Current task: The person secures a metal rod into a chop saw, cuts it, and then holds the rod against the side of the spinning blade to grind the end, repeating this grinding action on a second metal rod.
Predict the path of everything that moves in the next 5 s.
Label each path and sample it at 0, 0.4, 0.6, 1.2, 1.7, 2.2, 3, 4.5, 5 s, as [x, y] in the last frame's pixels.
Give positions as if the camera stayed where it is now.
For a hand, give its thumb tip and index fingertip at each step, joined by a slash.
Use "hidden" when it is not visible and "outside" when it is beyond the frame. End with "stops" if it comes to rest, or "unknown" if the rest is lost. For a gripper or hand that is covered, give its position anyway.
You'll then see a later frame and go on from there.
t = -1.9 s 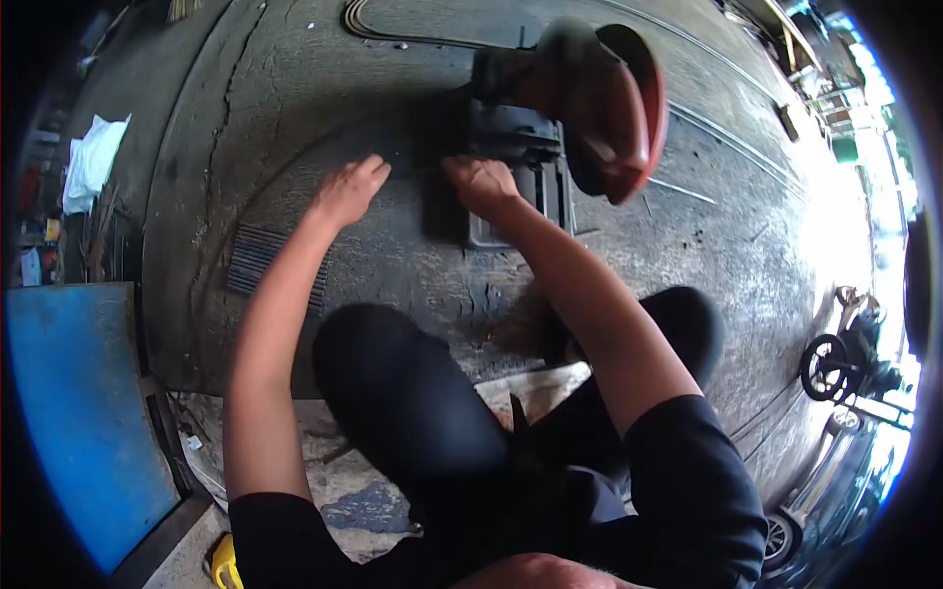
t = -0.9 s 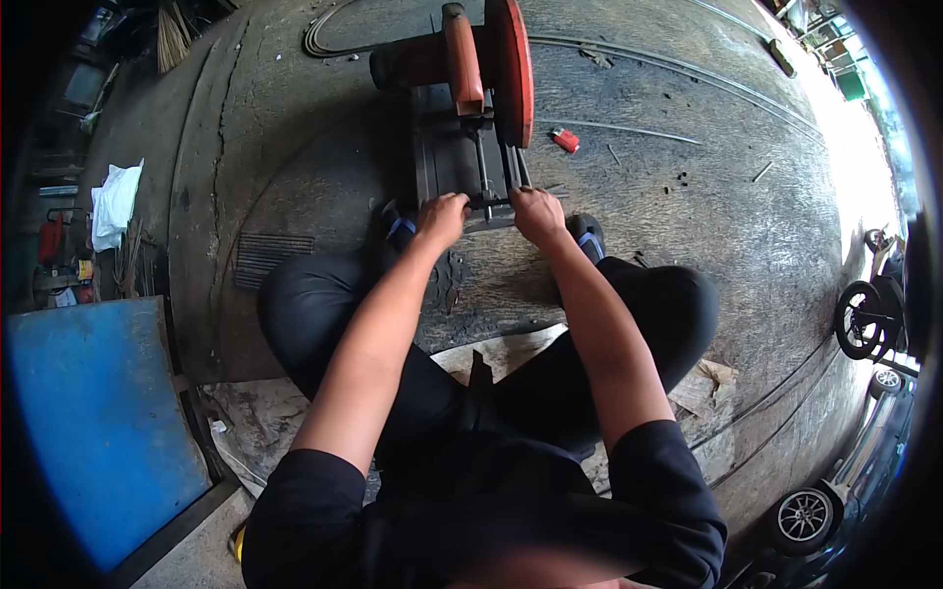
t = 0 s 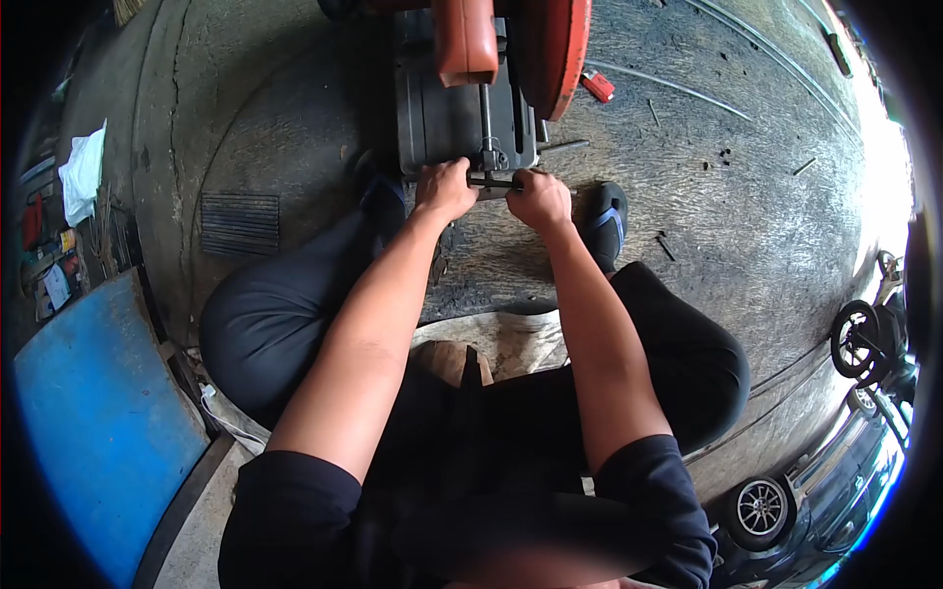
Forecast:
short metal rod: [495, 184] [490, 175] [488, 173] [490, 173] [501, 173] [536, 175] [539, 174] [533, 165] [533, 165]
long metal rod: [672, 85] [672, 85] [672, 85] [672, 85] [672, 85] [672, 85] [672, 85] [672, 85] [648, 76]
red chop saw head with handle: [508, 37] [508, 37] [508, 37] [508, 37] [508, 37] [508, 37] [508, 37] outside [577, 1]
left hand: [472, 188]/[463, 175] [465, 183]/[462, 174] [463, 180]/[462, 170] [461, 181]/[463, 166] [471, 180]/[471, 171] [475, 159]/[457, 166] [518, 9]/outside outside outside
right hand: [516, 191]/[521, 185] [513, 185]/[516, 175] [510, 179]/[514, 169] [509, 180]/[512, 168] [512, 179]/[507, 167] [517, 184]/[513, 172] [516, 179]/[511, 169] [586, 59]/[581, 57] [576, 56]/[576, 56]

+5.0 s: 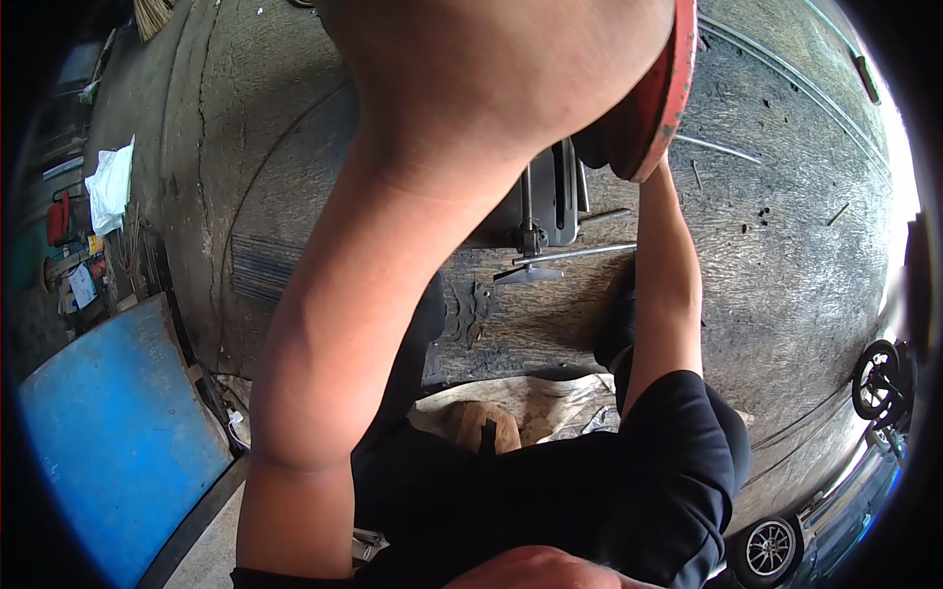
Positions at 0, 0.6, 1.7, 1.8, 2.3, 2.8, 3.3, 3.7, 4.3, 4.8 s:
short metal rod: [575, 253] [575, 253] [575, 253] [575, 253] [575, 253] [446, 224] [199, 201] [262, 180] [287, 153] [298, 172]
long metal rod: [695, 141] [693, 117] [538, 111] [540, 112] [546, 112] [533, 114] stops
red chop saw head with handle: [645, 106] [646, 105] [647, 37] stops
left hand: outside outside [418, 129]/[420, 133] [416, 125]/[416, 130] [416, 123]/[418, 124] [417, 118]/[418, 121] [417, 122]/[421, 125] stops
right hand: [620, 113]/[620, 112] [588, 115]/[592, 113] [575, 131]/[584, 117] [573, 132]/[582, 117] [635, 190]/[645, 194] [625, 234]/[618, 233] [512, 179]/[504, 177] [467, 150]/[462, 156] [451, 126]/[445, 128] [431, 140]/[426, 143]

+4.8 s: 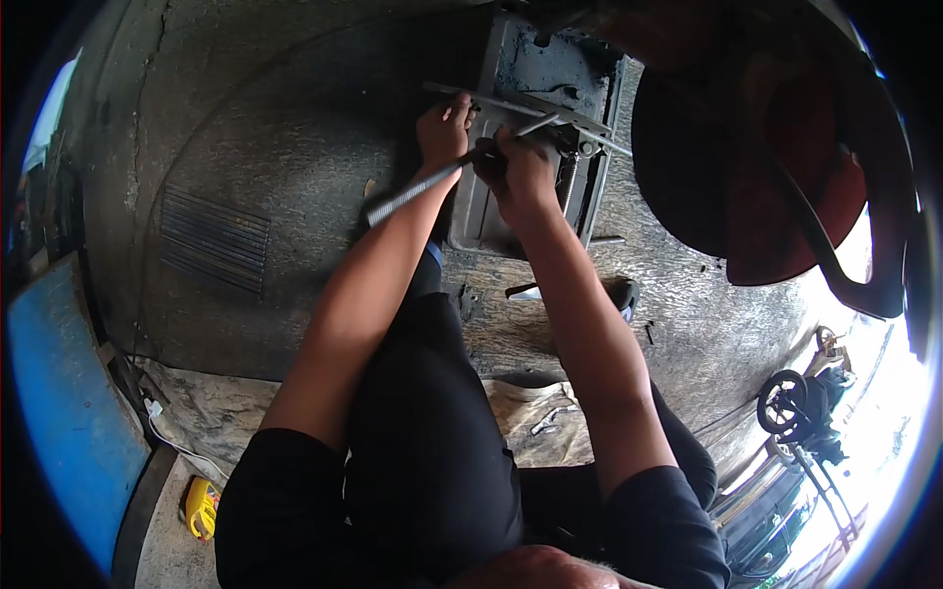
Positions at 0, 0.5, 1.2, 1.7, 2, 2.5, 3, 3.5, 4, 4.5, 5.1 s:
short metal rod: [464, 161] [511, 179] [478, 122] [468, 110] [477, 109] [489, 112] [495, 112] [496, 112] [485, 116] [466, 113] [537, 372]
long metal rod: [601, 138] [602, 139] [601, 138] [602, 140] [602, 140] [602, 140] [596, 137] [597, 137] [614, 156] [677, 200] [694, 322]
left hand: [467, 94]/[472, 108] [468, 94]/[474, 109] [465, 97]/[472, 106] [463, 117]/[464, 115] [456, 109]/[458, 108] [449, 106]/[451, 103] [456, 108]/[454, 110] [456, 108]/[457, 108] [446, 108]/[449, 109] [417, 99]/[423, 100] [501, 226]/[484, 200]
right hand: [502, 133]/[491, 133] [557, 147]/[548, 149] [523, 118]/[511, 117] [512, 109]/[505, 107] [537, 164]/[527, 160] [634, 163]/[639, 155] [622, 150]/[634, 143] [618, 148]/[630, 143] [653, 176]/[659, 170] [694, 217]/[689, 208] [715, 335]/[722, 327]

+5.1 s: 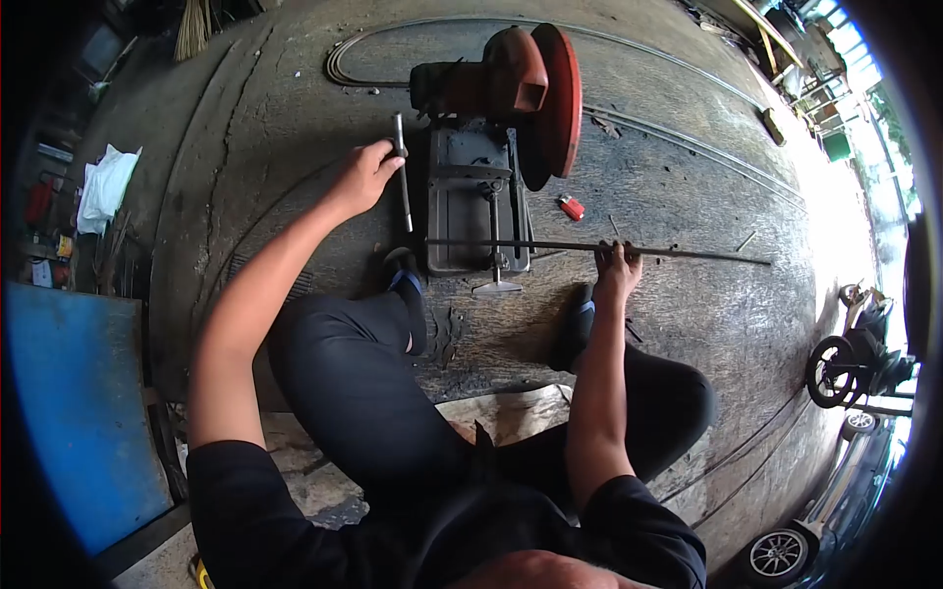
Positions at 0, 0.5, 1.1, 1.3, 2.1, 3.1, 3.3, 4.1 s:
short metal rod: [402, 172] [411, 236] [373, 215] [402, 200] [424, 195] [433, 198] [434, 197] [573, 231]
long metal rod: [601, 247] [522, 146] [437, 184] [448, 176] [426, 172] [433, 181] [434, 177] [470, 170]
left hand: [397, 158]/[394, 157] [412, 224]/[409, 215] [376, 208]/[370, 205] [403, 191]/[398, 189] [424, 189]/[419, 188] [431, 195]/[428, 194] [434, 194]/[430, 193] [576, 227]/[574, 213]
right hand: [619, 245]/[626, 240] [517, 176]/[514, 155] [452, 194]/[435, 181] [454, 184]/[441, 176] [453, 179]/[449, 174] [465, 187]/[466, 186] [459, 194]/[459, 191] [563, 241]/[558, 239]

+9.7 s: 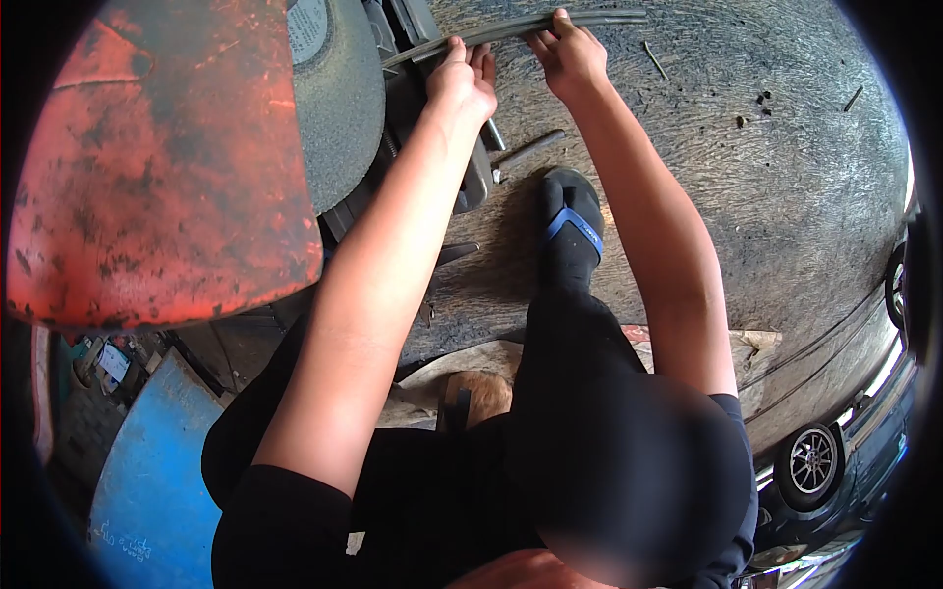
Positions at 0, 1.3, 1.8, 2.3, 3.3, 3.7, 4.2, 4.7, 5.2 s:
red chop saw head with handle: [177, 169] [177, 169] [177, 169] [177, 169] [177, 169] [177, 169] [177, 169] [201, 124] [268, 117]
left hand: [451, 38]/[462, 38] [444, 38]/[455, 39] [447, 39]/[459, 39] [448, 38]/[457, 37] [444, 38]/[455, 36] [487, 68]/[491, 71] unknown

